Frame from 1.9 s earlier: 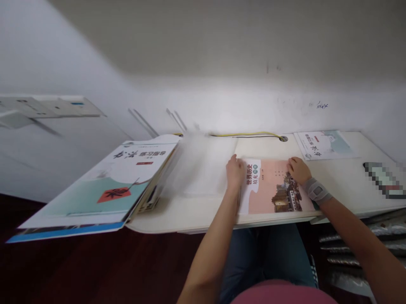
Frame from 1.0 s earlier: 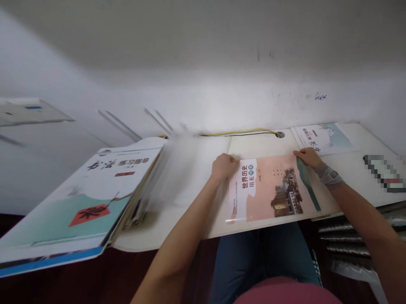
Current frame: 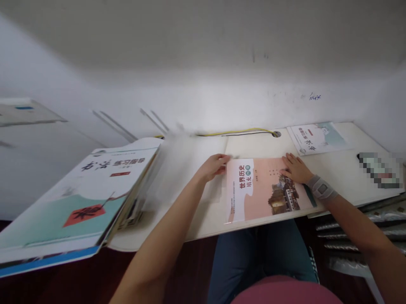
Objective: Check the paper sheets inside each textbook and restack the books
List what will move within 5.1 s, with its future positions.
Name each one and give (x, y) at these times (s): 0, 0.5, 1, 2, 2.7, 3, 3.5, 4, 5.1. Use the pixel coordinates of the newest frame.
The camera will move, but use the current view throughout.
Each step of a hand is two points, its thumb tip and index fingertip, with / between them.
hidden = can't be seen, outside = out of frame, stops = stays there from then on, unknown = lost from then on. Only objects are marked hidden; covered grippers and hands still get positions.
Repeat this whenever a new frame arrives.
pink history workbook with green corner: (271, 188) (269, 187) (293, 144) (319, 136) (317, 142) stops
clear plastic book cover: hidden hidden hidden hidden hidden hidden (190, 173) (190, 172) (242, 182)
left hand: (235, 159)/(232, 161) (231, 190)/(229, 185) (259, 153)/(256, 150) (297, 139)/(295, 139) (224, 174)/(226, 165) (165, 188)/(166, 180) (211, 197)/(209, 187) (198, 196)/(199, 199) (197, 215)/(199, 216)
right hand: (281, 171)/(283, 158) (289, 166)/(286, 158) (316, 185)/(313, 178) (316, 183)/(312, 178) (314, 186)/(314, 179) (284, 188)/(282, 182) (261, 205)/(257, 198) (261, 205)/(256, 199) (307, 195)/(299, 187)

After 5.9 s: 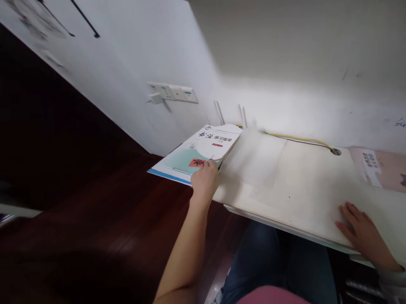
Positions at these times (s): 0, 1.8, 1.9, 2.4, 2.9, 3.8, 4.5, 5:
white and teal calligraphy textbook: (200, 152) (293, 184) (289, 183) (286, 181) (284, 181) (272, 173) (274, 175) (281, 175)
left hand: (211, 171)/(213, 165) (274, 172)/(277, 168) (270, 172)/(271, 165) (267, 170)/(268, 167) (266, 170)/(262, 162) (300, 194)/(293, 177) (262, 192)/(246, 182) (270, 191)/(267, 180)

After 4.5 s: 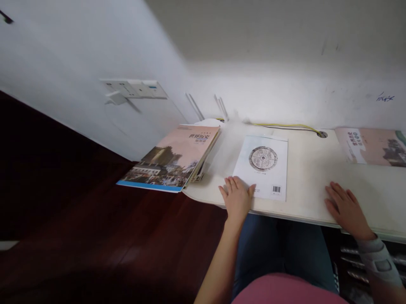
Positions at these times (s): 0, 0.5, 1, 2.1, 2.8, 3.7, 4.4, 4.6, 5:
white and teal calligraphy textbook: (261, 167) (268, 167) (284, 168) (282, 170) (283, 170) (283, 168) (287, 169) stops
left hand: (251, 186)/(232, 178) (258, 184)/(254, 173) (330, 209)/(326, 187) (326, 218)/(326, 198) (323, 183)/(326, 182) (324, 192)/(321, 169) (337, 194)/(332, 166) (315, 191)/(307, 168) unknown
right hand: (327, 201)/(325, 189) (327, 200)/(325, 188) (325, 215)/(328, 205) (331, 208)/(338, 189) (334, 205)/(330, 190) (332, 204)/(334, 186) (334, 201)/(338, 184) stops

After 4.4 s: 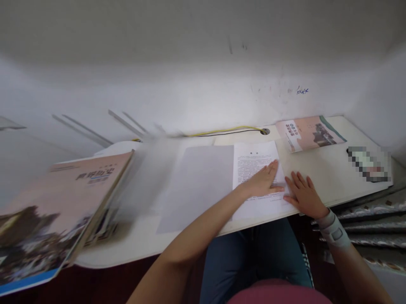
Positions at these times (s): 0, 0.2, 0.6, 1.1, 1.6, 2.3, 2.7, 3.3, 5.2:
white and teal calligraphy textbook: (232, 182) (232, 182) (233, 182) (235, 182) (238, 183) (245, 182) (238, 184) (238, 185) (243, 186)
left hand: (283, 191)/(276, 163) (264, 195)/(256, 172) unknown
right hand: (285, 196)/(286, 178) (286, 196)/(285, 179) (285, 196)/(286, 178) (290, 195)/(288, 180) (271, 203)/(267, 189) (269, 204)/(266, 189) (272, 205)/(270, 189) (251, 212)/(258, 191) (254, 213)/(262, 189)

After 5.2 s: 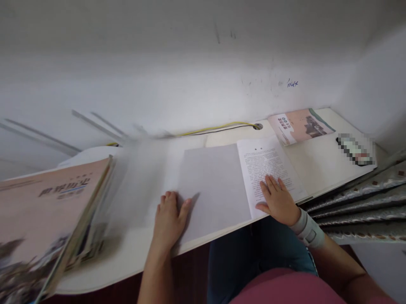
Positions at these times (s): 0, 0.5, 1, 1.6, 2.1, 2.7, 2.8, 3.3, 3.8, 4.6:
white and teal calligraphy textbook: (243, 182) (245, 182) (246, 181) (246, 182) (260, 176) (280, 168) (280, 168) (264, 174) (263, 176) (266, 179)
right hand: (256, 207)/(261, 183) (258, 205)/(263, 182) (259, 203)/(264, 182) (251, 201)/(252, 180) (264, 166)/(255, 153) (303, 169)/(302, 158) (302, 170)/(300, 159) (297, 162)/(287, 164) (289, 180)/(286, 166) (269, 192)/(262, 170)

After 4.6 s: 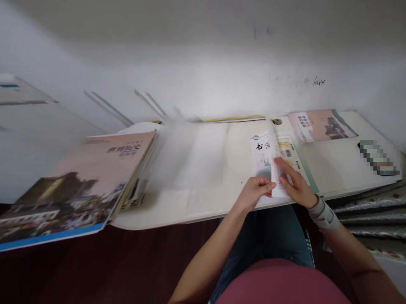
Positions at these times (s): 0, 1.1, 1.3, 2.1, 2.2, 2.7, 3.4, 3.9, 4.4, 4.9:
white and teal calligraphy textbook: (279, 167) (277, 162) (273, 164) (269, 167) (269, 168) (266, 168) stops
clear plastic book cover: (247, 168) (242, 169) (237, 170) (237, 172) (237, 172) (237, 173) (233, 170) (237, 169) (241, 169) (240, 171)
left hand: (278, 184)/(273, 190) (228, 185)/(223, 170) (225, 186)/(219, 172) (220, 184)/(215, 172) (219, 183)/(215, 171) (230, 195)/(226, 178) (229, 197)/(231, 186) (226, 164)/(228, 154) (216, 137)/(218, 138) (244, 168)/(242, 156)
right hand: (281, 179)/(277, 159) (253, 185)/(248, 170) (245, 183)/(241, 169) (225, 191)/(228, 174) (225, 192)/(227, 175) (232, 196)/(224, 176) (232, 164)/(229, 153) (232, 165)/(229, 154) (230, 165)/(228, 154) (236, 160)/(228, 155)

